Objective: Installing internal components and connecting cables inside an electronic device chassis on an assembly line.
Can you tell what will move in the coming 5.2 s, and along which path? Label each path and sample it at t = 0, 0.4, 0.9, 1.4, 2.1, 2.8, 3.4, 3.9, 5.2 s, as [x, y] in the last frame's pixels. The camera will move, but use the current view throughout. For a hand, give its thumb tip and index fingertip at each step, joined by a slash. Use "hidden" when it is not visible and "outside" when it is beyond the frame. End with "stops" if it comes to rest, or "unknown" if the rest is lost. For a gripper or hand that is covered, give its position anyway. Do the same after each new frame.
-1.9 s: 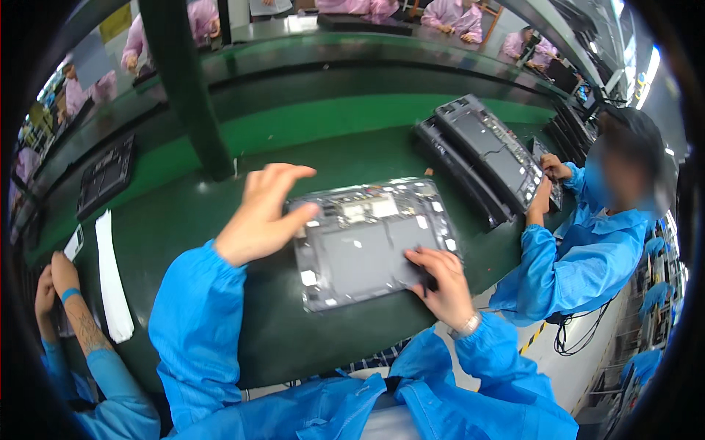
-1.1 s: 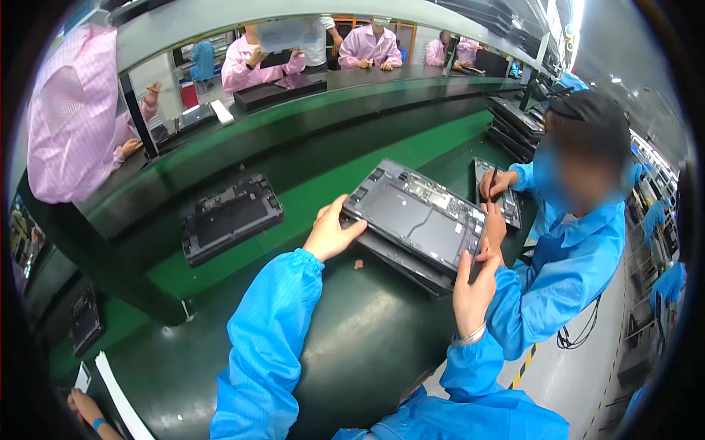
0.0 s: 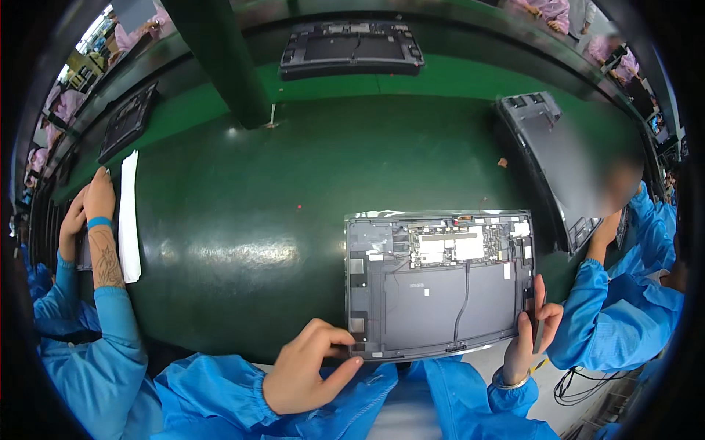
open gray laptop chassis: [441, 284] [435, 287] [434, 280] [430, 281] [428, 282] [427, 284] [427, 286] [425, 281] [421, 280]
black plastic spudger: [539, 335] [462, 288] [426, 283] hidden hidden [424, 296] [433, 292] [441, 288] [444, 264]
left hand: [357, 362]/[347, 337] [385, 265]/[385, 249] [386, 269]/[378, 266] [383, 275]/[385, 266] [372, 276]/[370, 270] [383, 334]/[379, 314] [385, 325]/[384, 310] [402, 303]/[407, 277] [379, 274]/[373, 272]
right hand: [526, 316]/[542, 316] [473, 294]/[479, 291] [431, 304]/[431, 294] [412, 309]/[406, 297] [406, 311]/[407, 304] [414, 300]/[402, 292] [401, 305]/[401, 299] [441, 309]/[443, 298] [419, 263]/[419, 253]

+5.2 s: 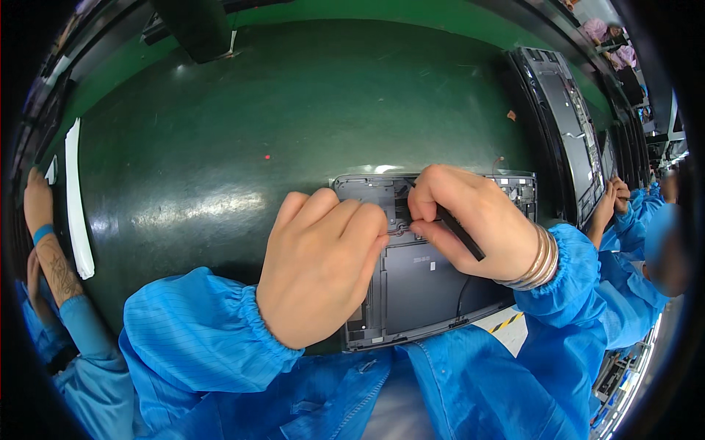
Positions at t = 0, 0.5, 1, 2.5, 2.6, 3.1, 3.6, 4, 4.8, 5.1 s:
black plastic spudger: [459, 232] [451, 246] [444, 258] [502, 305] [465, 323] [400, 325] [402, 356] [419, 323] [410, 316] [440, 349]
left hand: [375, 242]/[370, 242] [378, 243]/[377, 241] [385, 257]/[385, 255] [363, 233]/[377, 198] [363, 223]/[382, 168] [363, 229]/[385, 174] [364, 231]/[387, 173] [358, 233]/[391, 174] [358, 235]/[391, 173] [362, 230]/[392, 167]
right hand: [425, 228]/[430, 218] [430, 276]/[442, 275] [431, 274]/[439, 268] [459, 260]/[459, 259] [429, 299]/[431, 293] [375, 307]/[387, 302] [381, 332]/[388, 330] [383, 310]/[394, 306] [375, 292]/[394, 294] [392, 338]/[415, 334]

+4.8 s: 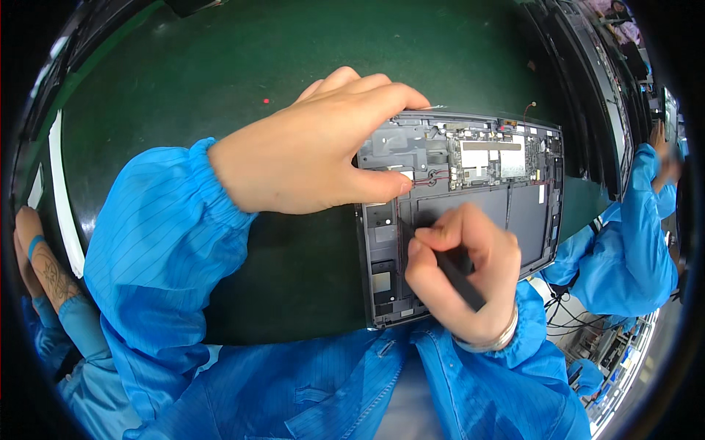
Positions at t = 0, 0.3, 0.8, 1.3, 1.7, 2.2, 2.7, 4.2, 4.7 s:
open gray laptop chassis: [463, 209] [465, 206] [432, 76] outside outside stops
open gray laptop chassis: [593, 88] [593, 88] [593, 88] [593, 88] [591, 91] [579, 80] [465, 178] [478, 182] [473, 185]
black plastic spudger: [453, 273] [481, 310] hidden hidden hidden hidden hidden hidden [463, 190]
left hand: [386, 183]/[419, 113] [389, 178]/[419, 107] [283, 29]/outside [341, 6]/outside [544, 16]/outside outside [347, 265]/[351, 247] [388, 168]/[392, 147] [398, 170]/[405, 151]
right hand: [410, 248]/[433, 249] [427, 301]/[454, 295] [443, 164]/[467, 135] outside [620, 161]/[623, 166] [621, 212]/[621, 208] [561, 199]/[560, 194] [441, 217]/[437, 202] [447, 211]/[450, 192]

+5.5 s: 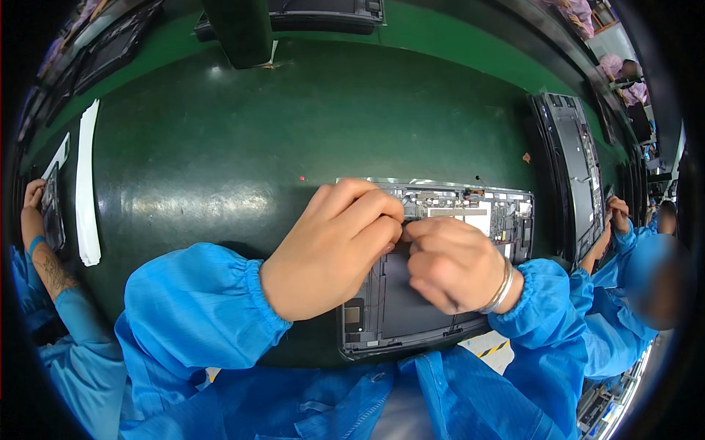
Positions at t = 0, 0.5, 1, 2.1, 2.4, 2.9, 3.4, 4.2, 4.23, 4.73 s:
black plastic spudger: [432, 280] [431, 277] [434, 276] [438, 257] [392, 284] [416, 272] [457, 272] [444, 267] [444, 270] [449, 276]
left hand: [380, 249]/[391, 239] [381, 252]/[390, 241] [366, 244]/[368, 236] [378, 306]/[370, 287] [375, 305]/[372, 288] [371, 300]/[372, 288] [371, 242]/[362, 249] [378, 274]/[377, 272] [376, 271]/[374, 269] [362, 247]/[355, 248]
right hand: [409, 285]/[410, 271] [409, 286]/[410, 272] [417, 289]/[420, 277] [413, 276]/[415, 266] [390, 294]/[394, 289] [393, 291]/[407, 279] [433, 290]/[441, 276] [421, 286]/[425, 272] [420, 285]/[425, 272] [421, 278]/[429, 269]

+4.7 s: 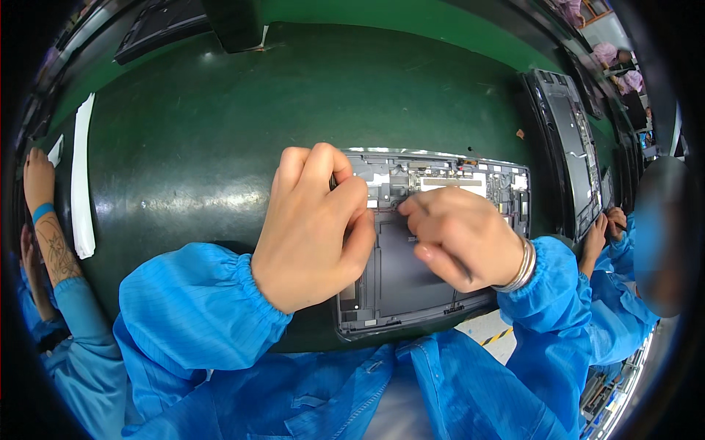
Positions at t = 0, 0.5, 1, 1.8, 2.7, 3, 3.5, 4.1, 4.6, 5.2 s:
open gray laptop chassis: [434, 241] [431, 237] [426, 237] [433, 240] [420, 236] [420, 235] [419, 235] [421, 235] [427, 237] [428, 238]
black plastic spudger: [446, 244] [430, 188] [410, 211] [450, 318] [412, 318] [410, 326] [419, 277] [409, 327] [409, 277] [390, 322]
left hand: [356, 218]/[348, 219] [359, 215]/[348, 220] [357, 218]/[349, 221] [351, 200]/[369, 134] [355, 204]/[404, 141] [355, 207]/[403, 141] [349, 210]/[390, 145] [364, 207]/[394, 140] [354, 207]/[390, 144] unknown
right hand: [417, 248]/[425, 237] [401, 197]/[411, 177] [398, 202]/[392, 180] [417, 294]/[413, 285] [380, 298]/[385, 291] [380, 311]/[386, 308] [384, 268]/[389, 258] [380, 313]/[385, 309] [376, 261]/[385, 254] [364, 298]/[377, 302]

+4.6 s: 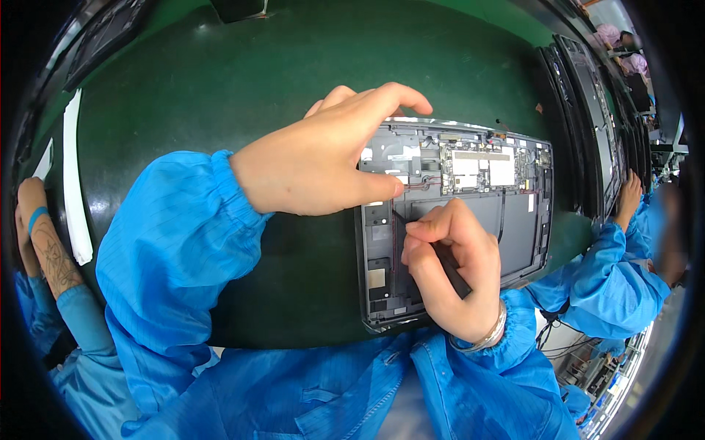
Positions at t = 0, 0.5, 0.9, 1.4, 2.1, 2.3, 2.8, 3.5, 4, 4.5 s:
open gray laptop chassis: [458, 216] [458, 216] [457, 217] [458, 217] outside outside stops
open gray laptop chassis: [589, 121] [589, 121] [589, 121] [589, 121] [589, 121] [589, 121] [600, 126] [472, 211] [475, 238] [480, 238]
black plastic spudger: [445, 261] [425, 310] [431, 321] [500, 286] outside [482, 3] [539, 119] [555, 264] [538, 243] [526, 235]
right hand: [408, 244]/[419, 237] [395, 285]/[411, 289] [400, 302]/[418, 305] [462, 301]/[492, 279] outside [612, 103]/[614, 81] [610, 217]/[603, 221] [556, 243]/[555, 250] [528, 233]/[538, 238] [488, 263]/[508, 249]

